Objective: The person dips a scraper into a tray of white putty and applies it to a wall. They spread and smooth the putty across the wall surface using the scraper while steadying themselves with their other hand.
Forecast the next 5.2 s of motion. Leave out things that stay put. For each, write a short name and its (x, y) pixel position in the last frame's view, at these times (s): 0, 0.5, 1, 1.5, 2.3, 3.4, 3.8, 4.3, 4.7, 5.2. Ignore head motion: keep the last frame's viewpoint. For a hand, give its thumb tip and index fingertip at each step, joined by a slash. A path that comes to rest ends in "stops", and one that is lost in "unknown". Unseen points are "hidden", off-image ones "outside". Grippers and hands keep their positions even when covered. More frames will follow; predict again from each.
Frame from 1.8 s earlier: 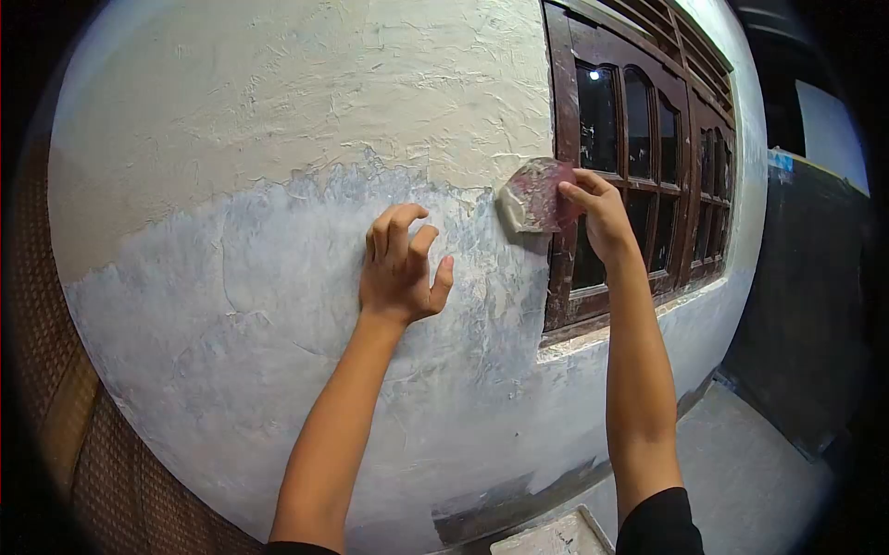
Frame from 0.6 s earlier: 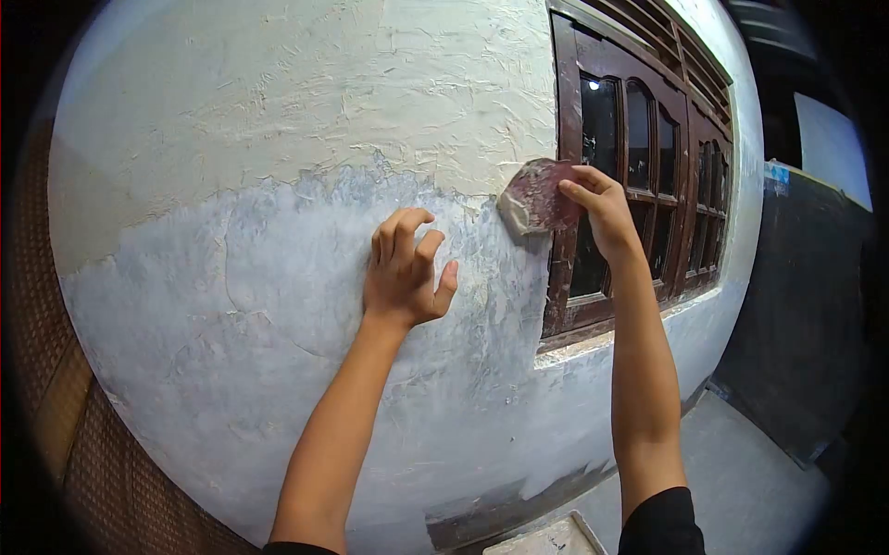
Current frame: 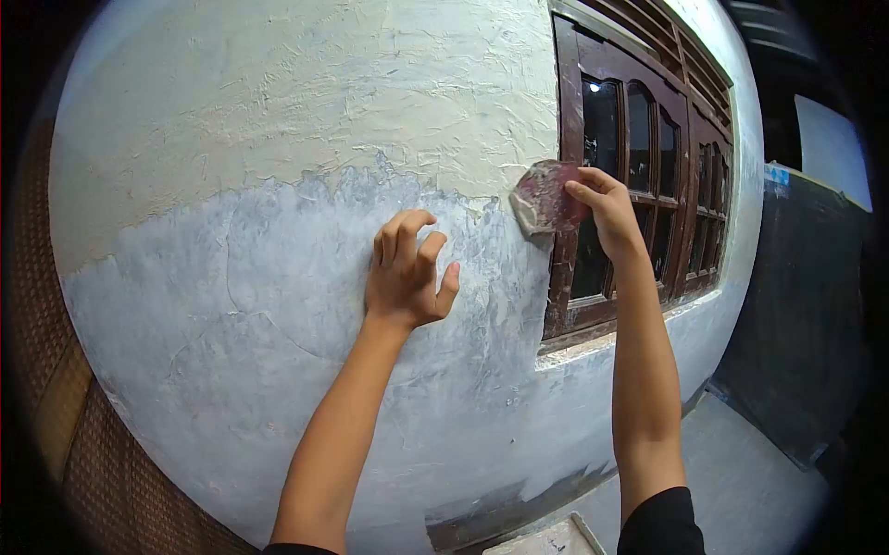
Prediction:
red plastic putty scraper: (549, 197) (553, 195) (559, 204) (553, 210) (583, 222) (576, 238) (578, 259) (590, 412) (568, 444) (575, 490)
right hand: (562, 186)/(560, 176) (573, 187)/(571, 177) (581, 196)/(578, 186) (575, 204)/(574, 194) (598, 215)/(597, 209) (593, 233)/(592, 226) (597, 261)/(597, 253) (608, 408)/(607, 405) (578, 441)/(579, 441) (583, 487)/(585, 485)

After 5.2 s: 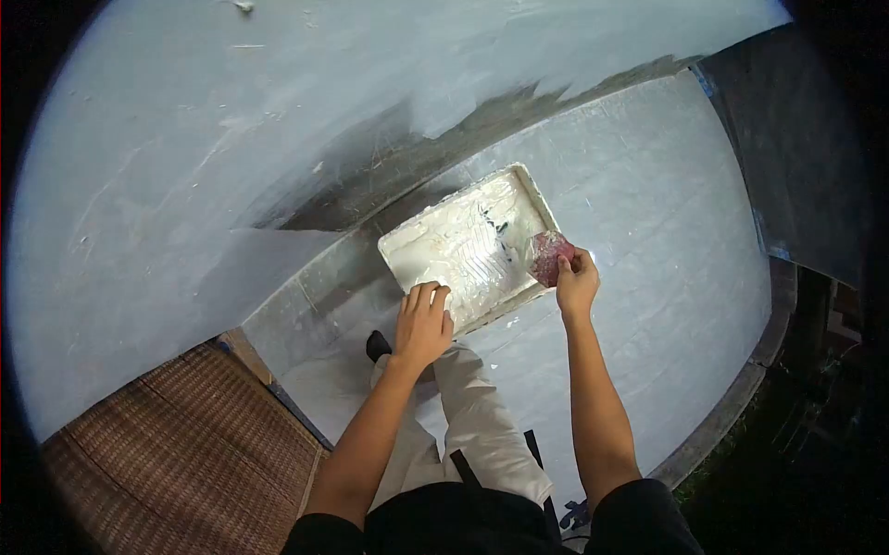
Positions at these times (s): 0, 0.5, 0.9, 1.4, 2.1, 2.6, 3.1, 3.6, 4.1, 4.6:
red plastic putty scraper: (547, 258) (538, 227) (533, 226) (520, 227) (540, 238) (615, 372) hidden hidden hidden hidden
left hand: (446, 314)/(446, 290) (478, 286)/(478, 261) (476, 289)/(476, 264) (473, 293)/(473, 270) (442, 269)/(441, 239) (351, 426)/(294, 427) unknown
right hand: (561, 257)/(564, 253) (543, 233)/(548, 225) (541, 226)/(545, 222) (533, 224)/(535, 211) (563, 241)/(560, 232) (643, 396)/(654, 366) unknown

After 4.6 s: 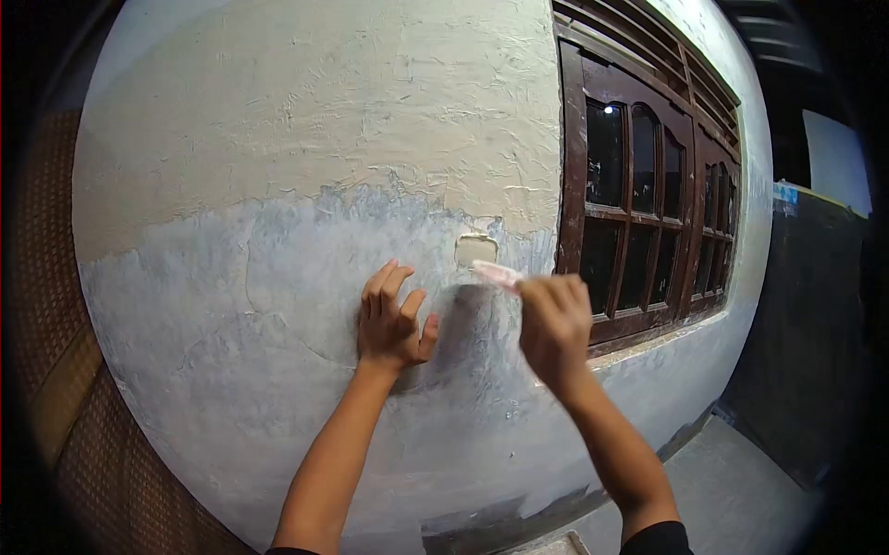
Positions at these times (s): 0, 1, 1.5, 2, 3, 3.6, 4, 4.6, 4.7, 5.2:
red plastic putty scraper: (501, 276) (515, 194) (513, 196) (494, 213) (507, 204) (525, 202) (526, 201) (521, 211) (526, 205) (518, 210)
left hand: (432, 313)/(420, 291) (430, 312)/(419, 290) (429, 312)/(419, 289) (430, 311)/(419, 288) (432, 314)/(423, 291) (431, 313)/(423, 292) (430, 314)/(424, 291) (431, 313)/(425, 291) (430, 314)/(424, 291) (443, 288)/(439, 265)
right hand: (530, 297)/(525, 289) (535, 181)/(528, 164) (531, 182)/(528, 166) (515, 196)/(509, 180) (526, 188)/(526, 174) (540, 190)/(540, 176) (544, 187)/(542, 174) (542, 197)/(537, 184) (545, 190)/(542, 178) (536, 194)/(531, 182)

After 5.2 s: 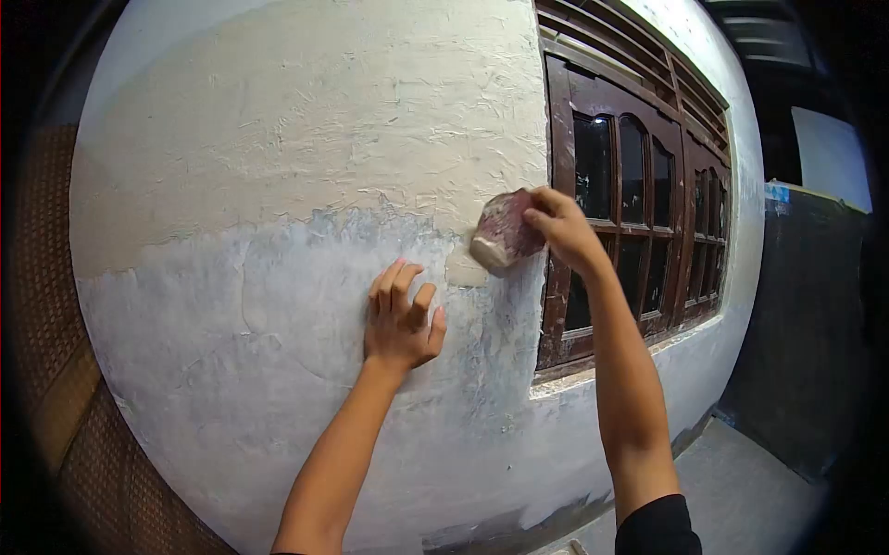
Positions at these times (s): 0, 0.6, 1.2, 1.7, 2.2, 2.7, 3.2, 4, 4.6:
red plastic putty scraper: (507, 230) (504, 233) (516, 211) (515, 219) (510, 249) (527, 219) (532, 217) (559, 262) (517, 280)
right hand: (524, 213)/(519, 202) (527, 212)/(522, 200) (531, 199)/(530, 190) (534, 203)/(531, 193) (526, 234)/(523, 223) (545, 206)/(542, 195) (548, 205)/(548, 194) (579, 280)/(582, 280) (512, 314)/(514, 311)

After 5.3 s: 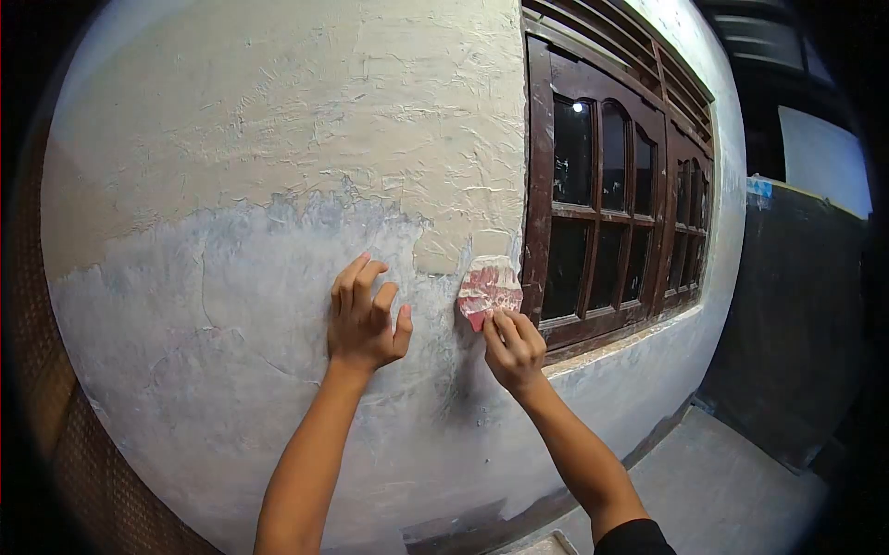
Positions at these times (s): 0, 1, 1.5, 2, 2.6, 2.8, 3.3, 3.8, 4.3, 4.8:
red plastic putty scraper: (490, 291) (530, 210) (540, 211) (528, 227) (537, 226) (539, 229) (531, 236) (552, 234) (538, 238) (519, 225)
right hand: (492, 327)/(491, 319) (552, 203)/(550, 189) (558, 203)/(554, 189) (555, 217)/(549, 203) (556, 220)/(552, 206) (556, 224)/(554, 210) (558, 230)/(554, 217) (565, 230)/(563, 216) (558, 238)/(556, 224) (547, 227)/(547, 215)

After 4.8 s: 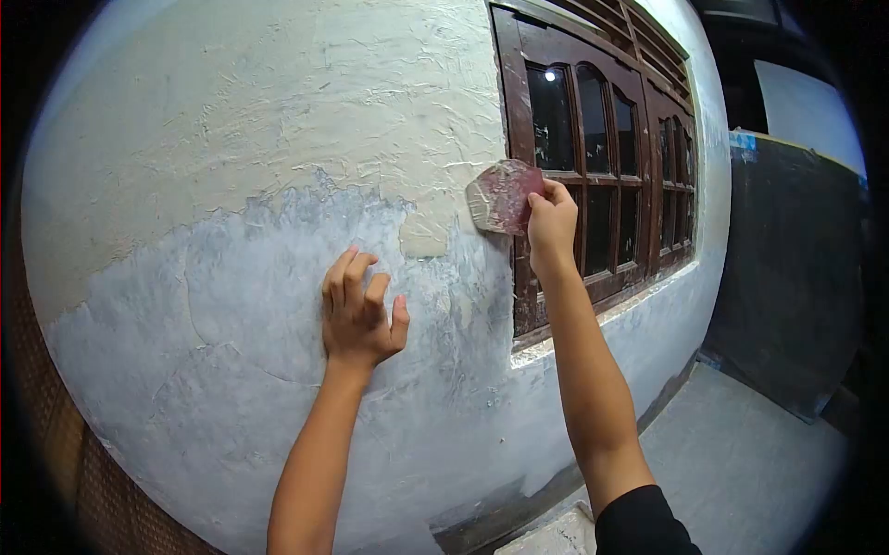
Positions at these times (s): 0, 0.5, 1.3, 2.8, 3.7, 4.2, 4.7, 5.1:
red plastic putty scraper: (504, 197) (519, 207) (485, 103) (489, 104) (545, 217) (576, 448) (573, 476) (578, 489)
left hand: (394, 298)/(386, 275) (395, 296)/(388, 272) (395, 299)/(384, 277) (395, 299)/(384, 278) (403, 310)/(401, 291) (527, 502)/(531, 496) (516, 525)/(518, 512) (529, 540)/(530, 527)
right hand: (534, 196)/(532, 184) (547, 201)/(542, 187) (504, 84)/(493, 70) (505, 85)/(497, 74) (567, 203)/(560, 192) (593, 436)/(588, 432) (582, 471)/(583, 467) (584, 487)/(587, 487)

